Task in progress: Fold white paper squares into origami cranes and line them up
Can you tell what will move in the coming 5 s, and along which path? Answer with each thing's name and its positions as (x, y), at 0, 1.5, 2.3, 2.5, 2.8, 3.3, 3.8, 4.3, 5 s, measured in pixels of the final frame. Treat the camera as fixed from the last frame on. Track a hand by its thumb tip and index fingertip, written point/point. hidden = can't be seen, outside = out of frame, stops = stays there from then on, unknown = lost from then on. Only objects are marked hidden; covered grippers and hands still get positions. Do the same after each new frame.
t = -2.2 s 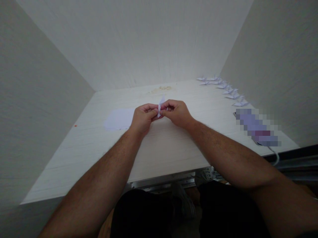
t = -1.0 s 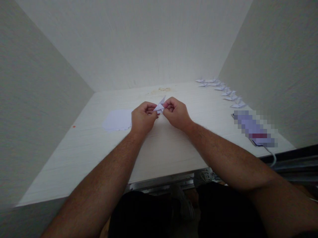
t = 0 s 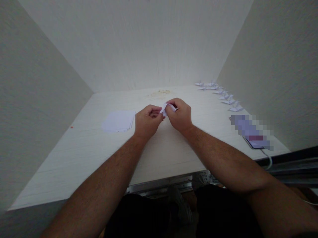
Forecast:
partly folded white paper crane: (164, 110) (159, 113) (158, 112) (158, 112) (158, 112) (160, 110) (160, 108) (159, 109) (158, 112)
left hand: (163, 114)/(162, 110) (160, 111)/(159, 112) (165, 114)/(160, 107) (162, 114)/(159, 109) (158, 115)/(159, 107) (164, 113)/(162, 104) (161, 111)/(159, 103) (162, 111)/(159, 104) (159, 114)/(159, 107)
right hand: (169, 106)/(167, 106) (162, 112)/(161, 114) (163, 110)/(159, 111) (162, 111)/(159, 111) (167, 111)/(161, 109) (167, 107)/(163, 105) (163, 109)/(163, 107) (162, 108)/(163, 105) (163, 114)/(163, 113)

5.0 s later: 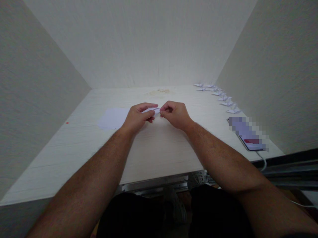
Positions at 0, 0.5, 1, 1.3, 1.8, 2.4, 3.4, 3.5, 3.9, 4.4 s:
left hand: (157, 113)/(157, 106) (158, 111)/(158, 105) (163, 111)/(161, 106) (161, 111)/(160, 106) (159, 111)/(158, 106) (159, 107)/(158, 102) (161, 112)/(159, 105) stops
right hand: (161, 113)/(161, 113) (160, 109)/(162, 108) (161, 108)/(164, 107) (162, 108)/(164, 107) (161, 108)/(164, 105) (160, 107)/(161, 106) (163, 104)/(163, 105) (168, 101)/(167, 102) (157, 108)/(165, 103) (158, 107)/(165, 107)

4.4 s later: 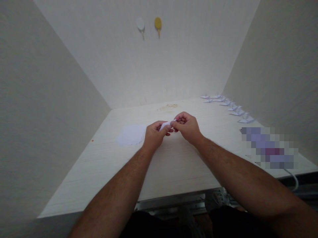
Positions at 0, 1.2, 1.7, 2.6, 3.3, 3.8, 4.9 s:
partly folded white paper crane: (167, 124) (170, 126) (169, 129) (172, 129) (170, 125) (170, 125) (167, 128)
right hand: (170, 122)/(176, 121) (168, 125)/(170, 125) (170, 123)/(174, 126) (173, 121)/(179, 126) (169, 125)/(176, 126) (168, 128)/(173, 132) (169, 129)/(174, 132)

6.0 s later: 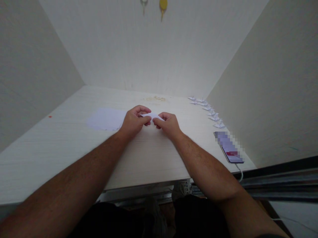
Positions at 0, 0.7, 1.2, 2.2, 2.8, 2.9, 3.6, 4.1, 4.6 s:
left hand: (152, 119)/(149, 113) (152, 117)/(149, 115) (155, 120)/(154, 113) (155, 120)/(151, 118) (154, 120)/(152, 118) (154, 121)/(152, 118) (154, 121)/(151, 119) (154, 119)/(150, 118) (154, 120)/(150, 116)
right hand: (152, 119)/(156, 122) (157, 115)/(157, 118) (156, 117)/(156, 114) (154, 118)/(156, 118) (153, 119)/(155, 118) (152, 119)/(155, 119) (156, 120)/(155, 119) (155, 119)/(154, 119) (154, 119)/(157, 117)

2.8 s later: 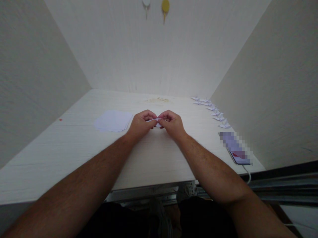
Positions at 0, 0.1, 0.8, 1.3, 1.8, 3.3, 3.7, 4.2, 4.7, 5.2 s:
partly folded white paper crane: (157, 122) (157, 122) (159, 124) (158, 124) (158, 123) (156, 124) (157, 124) (155, 118) (160, 116) (158, 119)
left hand: (158, 122)/(156, 120) (158, 122)/(156, 120) (158, 122)/(155, 120) (159, 120)/(155, 119) (158, 121)/(154, 118) (157, 121)/(152, 115) (156, 121)/(151, 116) (154, 116)/(151, 114) (156, 123)/(161, 108) (155, 119)/(157, 111)

